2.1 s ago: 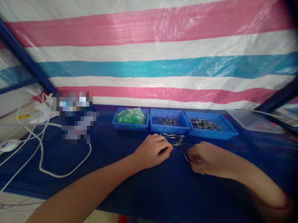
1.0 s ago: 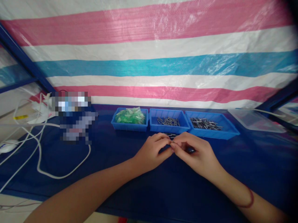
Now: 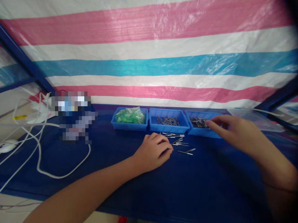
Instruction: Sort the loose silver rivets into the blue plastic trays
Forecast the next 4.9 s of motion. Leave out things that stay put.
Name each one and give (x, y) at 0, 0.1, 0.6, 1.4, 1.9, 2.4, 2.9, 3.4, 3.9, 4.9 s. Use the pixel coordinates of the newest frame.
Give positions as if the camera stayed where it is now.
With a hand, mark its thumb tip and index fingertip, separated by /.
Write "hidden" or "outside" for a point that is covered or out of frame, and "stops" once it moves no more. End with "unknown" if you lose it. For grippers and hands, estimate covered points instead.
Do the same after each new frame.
silver rivet: (186, 152) (186, 152) (180, 146) (171, 135) (170, 138) (170, 139) (170, 139) (196, 120) hidden hidden
left hand: (171, 151)/(173, 152) (171, 151)/(173, 152) (171, 152)/(173, 152) (172, 147)/(174, 141) (171, 145)/(171, 144) (171, 145)/(171, 143) (168, 141)/(168, 138) (164, 149)/(156, 140) (161, 143)/(159, 144) (165, 139)/(166, 136)
right hand: (206, 127)/(210, 129) (203, 142)/(207, 143) (184, 152)/(187, 154) (175, 139)/(175, 140) (171, 142)/(172, 141) (173, 141)/(172, 141) (176, 141)/(174, 141) (203, 121)/(202, 120) (176, 141)/(173, 142) (169, 143)/(167, 145)

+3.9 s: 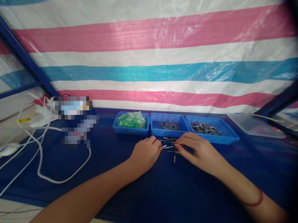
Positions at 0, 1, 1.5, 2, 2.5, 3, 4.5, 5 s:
silver rivet: hidden (168, 142) (168, 142) (169, 141) (176, 138) hidden hidden hidden
left hand: (162, 148)/(160, 149) (167, 144)/(167, 140) (170, 145)/(170, 145) (169, 144)/(170, 144) (169, 146)/(170, 144) (176, 163)/(176, 160) (171, 147)/(172, 147) (171, 146)/(173, 147)
right hand: (178, 146)/(175, 147) (171, 148)/(169, 150) (169, 150)/(166, 153) (170, 149)/(167, 149) (182, 137)/(182, 140) (209, 123)/(210, 120) (171, 152)/(167, 153) (170, 151)/(168, 154)

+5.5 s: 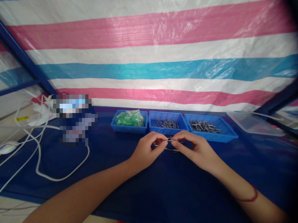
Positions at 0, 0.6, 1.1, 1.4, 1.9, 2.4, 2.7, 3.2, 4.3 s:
left hand: (167, 143)/(168, 142) (174, 163)/(178, 156) (168, 154)/(173, 154) (166, 145)/(170, 142) (166, 143)/(168, 139) (171, 150)/(172, 151) (172, 150)/(172, 150) (169, 146)/(169, 146) (166, 151)/(168, 151)
right hand: (174, 144)/(171, 142) (209, 124)/(213, 125) (180, 136)/(179, 136) (175, 146)/(171, 143) (173, 141)/(172, 143) (172, 147)/(169, 144) (171, 146)/(170, 146) (175, 144)/(173, 144) (187, 132)/(186, 133)

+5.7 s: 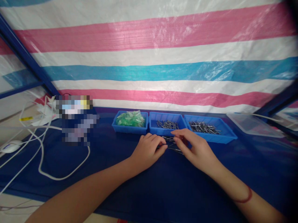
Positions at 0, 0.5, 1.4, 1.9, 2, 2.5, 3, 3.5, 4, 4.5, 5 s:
silver rivet: hidden (167, 140) (167, 141) (179, 131) hidden hidden hidden hidden hidden hidden hidden
left hand: (167, 148)/(165, 146) (164, 140)/(165, 140) (165, 141)/(166, 140) (167, 145)/(168, 142) (168, 148)/(170, 146) (166, 150)/(166, 146) (164, 143)/(165, 144) (165, 142)/(165, 139) (166, 142)/(167, 140) (166, 143)/(167, 142) (160, 147)/(156, 145)
right hand: (176, 140)/(172, 136) (170, 141)/(170, 140) (167, 146)/(168, 145) (186, 130)/(185, 132) (199, 122)/(198, 123) (191, 129)/(189, 131) (169, 149)/(168, 142) (169, 147)/(167, 149) (169, 146)/(167, 148) (173, 141)/(175, 143) (201, 121)/(203, 121)

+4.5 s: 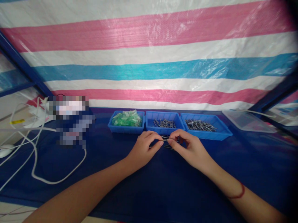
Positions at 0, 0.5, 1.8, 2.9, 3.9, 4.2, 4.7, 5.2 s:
left hand: (162, 143)/(163, 142) (157, 147)/(153, 145) (159, 142)/(158, 143) (160, 140)/(161, 141) (161, 143)/(162, 147) (163, 144)/(165, 147) (166, 148)/(167, 149) (165, 146)/(164, 143)
right hand: (169, 141)/(171, 143) (197, 120)/(199, 119) (165, 143)/(163, 146) (165, 144)/(165, 145) (163, 148)/(162, 147) (167, 144)/(165, 146) (166, 145)/(166, 145) (169, 141)/(168, 143)

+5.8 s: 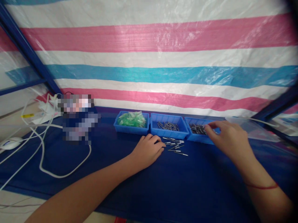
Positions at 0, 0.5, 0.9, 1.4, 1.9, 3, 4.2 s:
left hand: (164, 149)/(165, 148) (162, 147)/(166, 145) (165, 148)/(163, 148) (165, 149)/(164, 148) (168, 143)/(168, 142) (169, 151)/(170, 151) (165, 153)/(168, 150)
right hand: (206, 127)/(208, 128) (168, 150)/(164, 146) (170, 147)/(166, 147) (169, 146)/(165, 146) (169, 145)/(167, 144) (206, 123)/(206, 123) (172, 149)/(168, 150)

